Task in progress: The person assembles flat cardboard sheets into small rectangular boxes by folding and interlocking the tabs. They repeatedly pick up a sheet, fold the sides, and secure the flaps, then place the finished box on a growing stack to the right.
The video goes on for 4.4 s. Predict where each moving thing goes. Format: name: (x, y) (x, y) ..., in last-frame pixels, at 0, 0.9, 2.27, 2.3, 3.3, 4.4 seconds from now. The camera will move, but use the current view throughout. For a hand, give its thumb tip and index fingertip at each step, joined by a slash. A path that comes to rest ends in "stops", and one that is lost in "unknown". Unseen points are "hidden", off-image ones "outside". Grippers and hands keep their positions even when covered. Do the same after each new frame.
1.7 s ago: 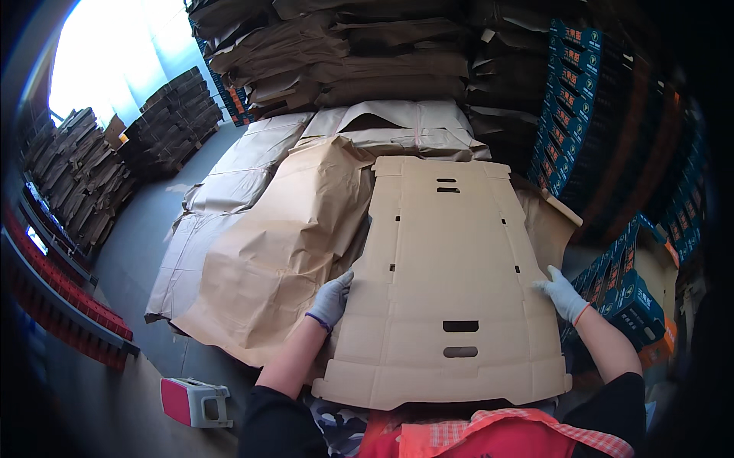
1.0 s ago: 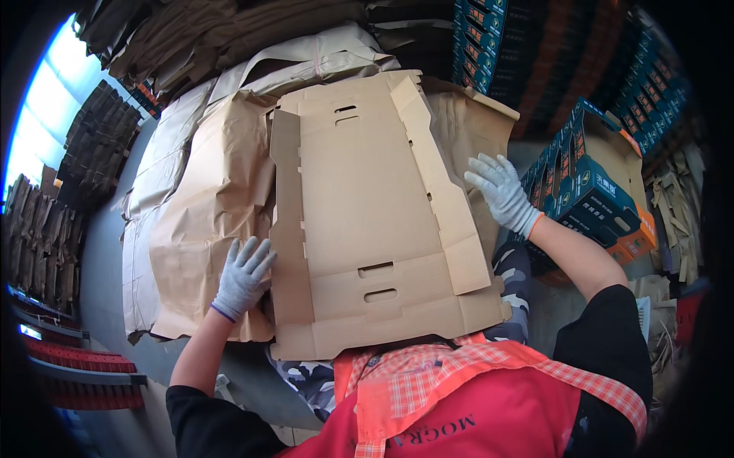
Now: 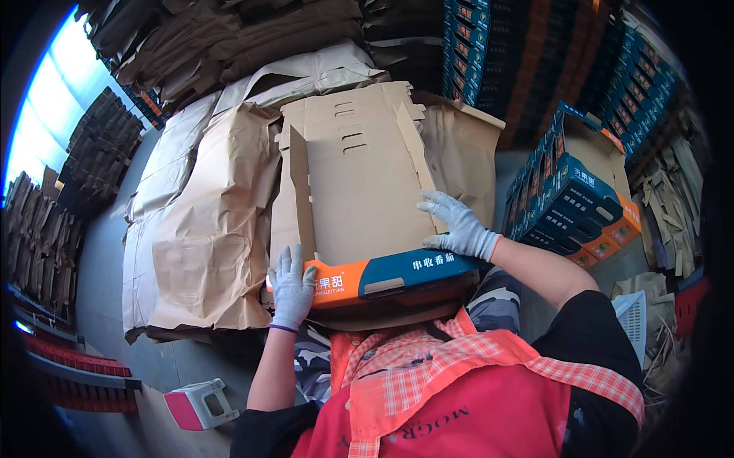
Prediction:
teal and orange cardboard box: (367, 218) (349, 183) (378, 182) (371, 190) (382, 149) (385, 208)
left hand: (314, 268)/(301, 244) (449, 306)/(427, 242) (348, 378)/(296, 280) (350, 374)/(287, 278) (496, 254)/(415, 179) (303, 281)/(319, 251)
right hand: (428, 241)/(423, 206) (402, 118)/(410, 97) (460, 137)/(448, 119) (463, 150)/(446, 139) (421, 188)/(430, 178) (467, 247)/(445, 241)

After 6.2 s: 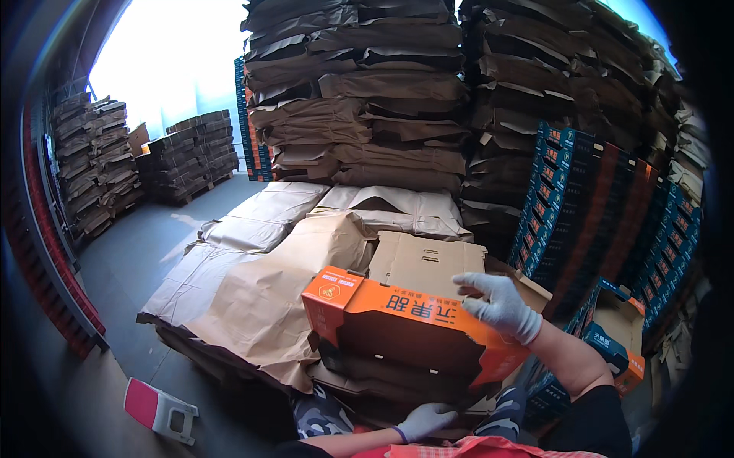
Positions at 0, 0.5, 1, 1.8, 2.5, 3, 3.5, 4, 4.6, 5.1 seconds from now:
teal and orange cardboard box: (413, 338) (414, 332) (406, 340) (464, 315) (481, 305) (412, 323) (500, 298) (625, 320) (624, 320) (629, 313)
teal and orange cardboard box: (422, 263) (422, 263) (422, 263) (422, 263) (422, 263) (422, 263) (422, 263) (422, 263) (422, 263) (434, 304)
left hand: (457, 416)/(457, 406) (484, 353)/(459, 313) (489, 331)/(470, 274) (489, 376)/(502, 327) (528, 379)/(503, 330) (350, 386)/(344, 360) (445, 419)/(466, 397) (606, 384)/(611, 369) (536, 435)/(560, 421) (345, 315)/(333, 317)
right hand: (461, 302)/(456, 280) (503, 291)/(510, 291) (467, 292)/(472, 291) (500, 319)/(498, 322) (486, 328)/(477, 324) (405, 371)/(405, 328) (511, 348)/(524, 309) (636, 344)/(644, 321) (633, 339)/(644, 310) (461, 334)/(485, 329)

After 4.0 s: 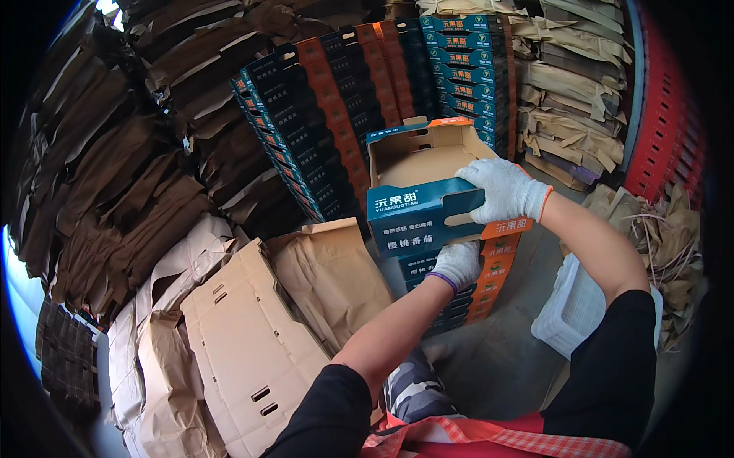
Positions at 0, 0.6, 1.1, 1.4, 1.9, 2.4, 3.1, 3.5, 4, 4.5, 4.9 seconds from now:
teal and orange cardboard box: (247, 343) (247, 343) (246, 352) (246, 366) (242, 379) (228, 405) (251, 402) (255, 391) (192, 407) (201, 391) (192, 384)
left hand: (480, 260)/(473, 241) (437, 378)/(448, 352) (221, 394)/(222, 400) (215, 413)/(224, 414) (233, 417)/(219, 403) (262, 442)/(254, 441) outside/(224, 456) (253, 456)/(245, 437) (336, 430)/(326, 416) (269, 399)/(226, 350) (272, 400)/(231, 350)
right hand: (472, 215)/(463, 179) (463, 212)/(451, 171) (296, 335)/(314, 308) (311, 315)/(313, 318) (313, 334)/(296, 328) (318, 392)/(300, 381) (333, 377)/(319, 341) (309, 347)/(300, 337) (196, 390)/(186, 361) (237, 342)/(237, 316) (240, 341)/(255, 328)

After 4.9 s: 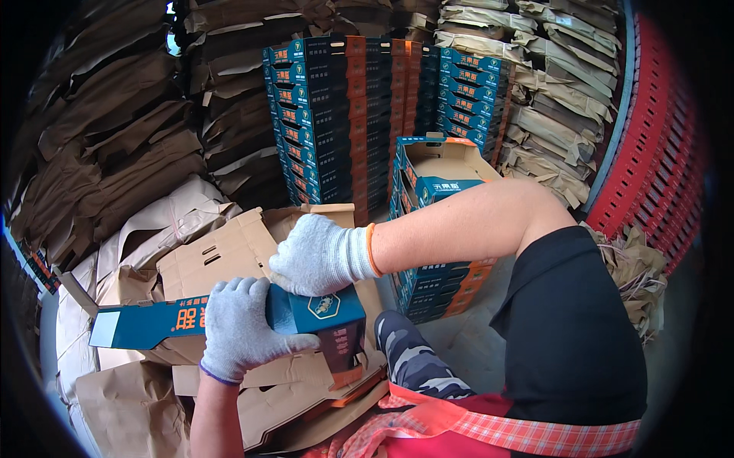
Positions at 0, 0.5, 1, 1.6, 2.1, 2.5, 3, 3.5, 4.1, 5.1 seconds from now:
teal and orange cardboard box: (229, 326) (230, 340) (260, 321) (258, 290) (250, 308) (211, 318) (282, 331) (299, 391) (282, 336) (237, 371)
left hand: (319, 350)/(267, 293) (225, 346)/(203, 300) (317, 408)/(273, 366) (377, 338)/(266, 325) (363, 357)/(273, 335) (327, 445)/(306, 409) (269, 400)/(260, 385) outside (269, 419)/(250, 404) (324, 351)/(258, 324)
right hand: (281, 282)/(296, 272) (268, 342)/(234, 298) (331, 337)/(334, 338) (311, 335)/(311, 314) (187, 256)/(197, 243) (283, 284)/(278, 284) (360, 344)/(338, 329) (432, 388)/(402, 391) (334, 294)/(314, 285) (282, 281)/(293, 276)

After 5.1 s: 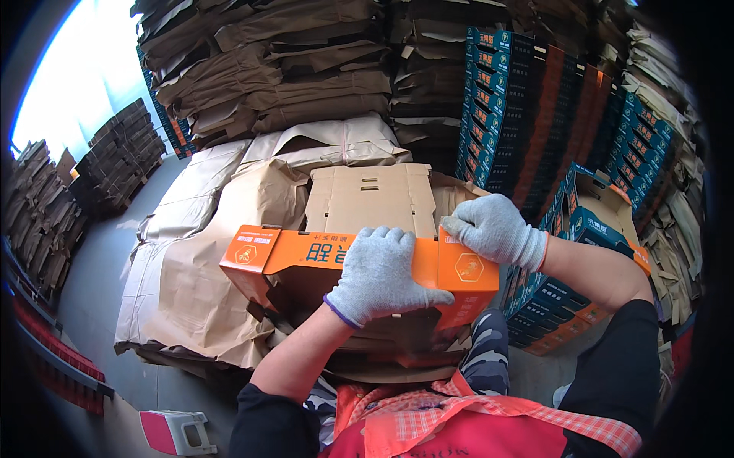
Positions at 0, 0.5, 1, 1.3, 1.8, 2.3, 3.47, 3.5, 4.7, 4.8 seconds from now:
teal and orange cardboard box: (361, 281) (353, 284) (364, 237) (404, 239) (427, 225) (362, 236) (630, 205) (629, 207) (617, 204) (617, 204)
teal and orange cardboard box: (369, 206) (369, 206) (369, 206) (369, 206) (369, 206) (369, 206) (369, 206) (369, 206) (375, 255) (385, 264)
left hand: (446, 301)/(405, 251) (433, 270)/(391, 206) (357, 393)/(321, 323) (430, 322)/(439, 264) (490, 308)/(418, 249) (399, 346)/(375, 307) (619, 275)/(622, 251) (619, 273)/(621, 254) (284, 269)/(286, 283) (288, 276)/(292, 285)
right hand: (447, 226)/(454, 229) (403, 252)/(410, 233) (436, 228)/(431, 224) (444, 253)/(443, 255) (446, 264)/(457, 255) (324, 312)/(313, 292) (637, 207)/(642, 197) (636, 207)/(640, 200) (442, 263)/(454, 255) (455, 264)/(450, 268)

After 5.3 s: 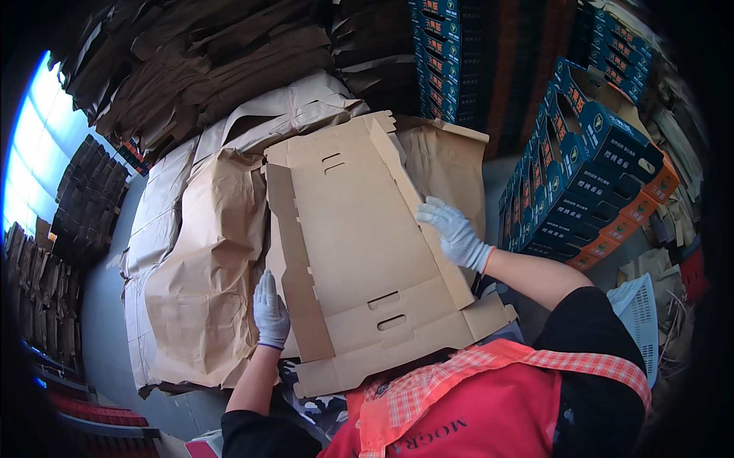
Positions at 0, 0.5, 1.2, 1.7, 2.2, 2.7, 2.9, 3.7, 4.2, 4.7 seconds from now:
teal and orange cardboard box: (361, 246) (365, 287) (367, 266) (357, 294) (324, 287) (298, 279) (314, 278) (389, 255) (400, 212) (360, 232)
left hand: (297, 296)/(282, 274) (342, 342)/(325, 342) (313, 327)/(297, 306) (397, 325)/(413, 319) (442, 298)/(397, 225) (451, 305)/(397, 237) (430, 272)/(380, 191) (420, 337)/(403, 285) (508, 281)/(407, 230) (477, 294)/(405, 234)
right hand: (428, 245)/(412, 227) (448, 295)/(440, 283) (425, 258)/(422, 232) (407, 271)/(350, 203) (411, 203)/(417, 158) (415, 202)/(432, 198) (395, 213)/(406, 203) (429, 253)/(431, 252) (443, 257)/(456, 224) (383, 251)/(359, 233)

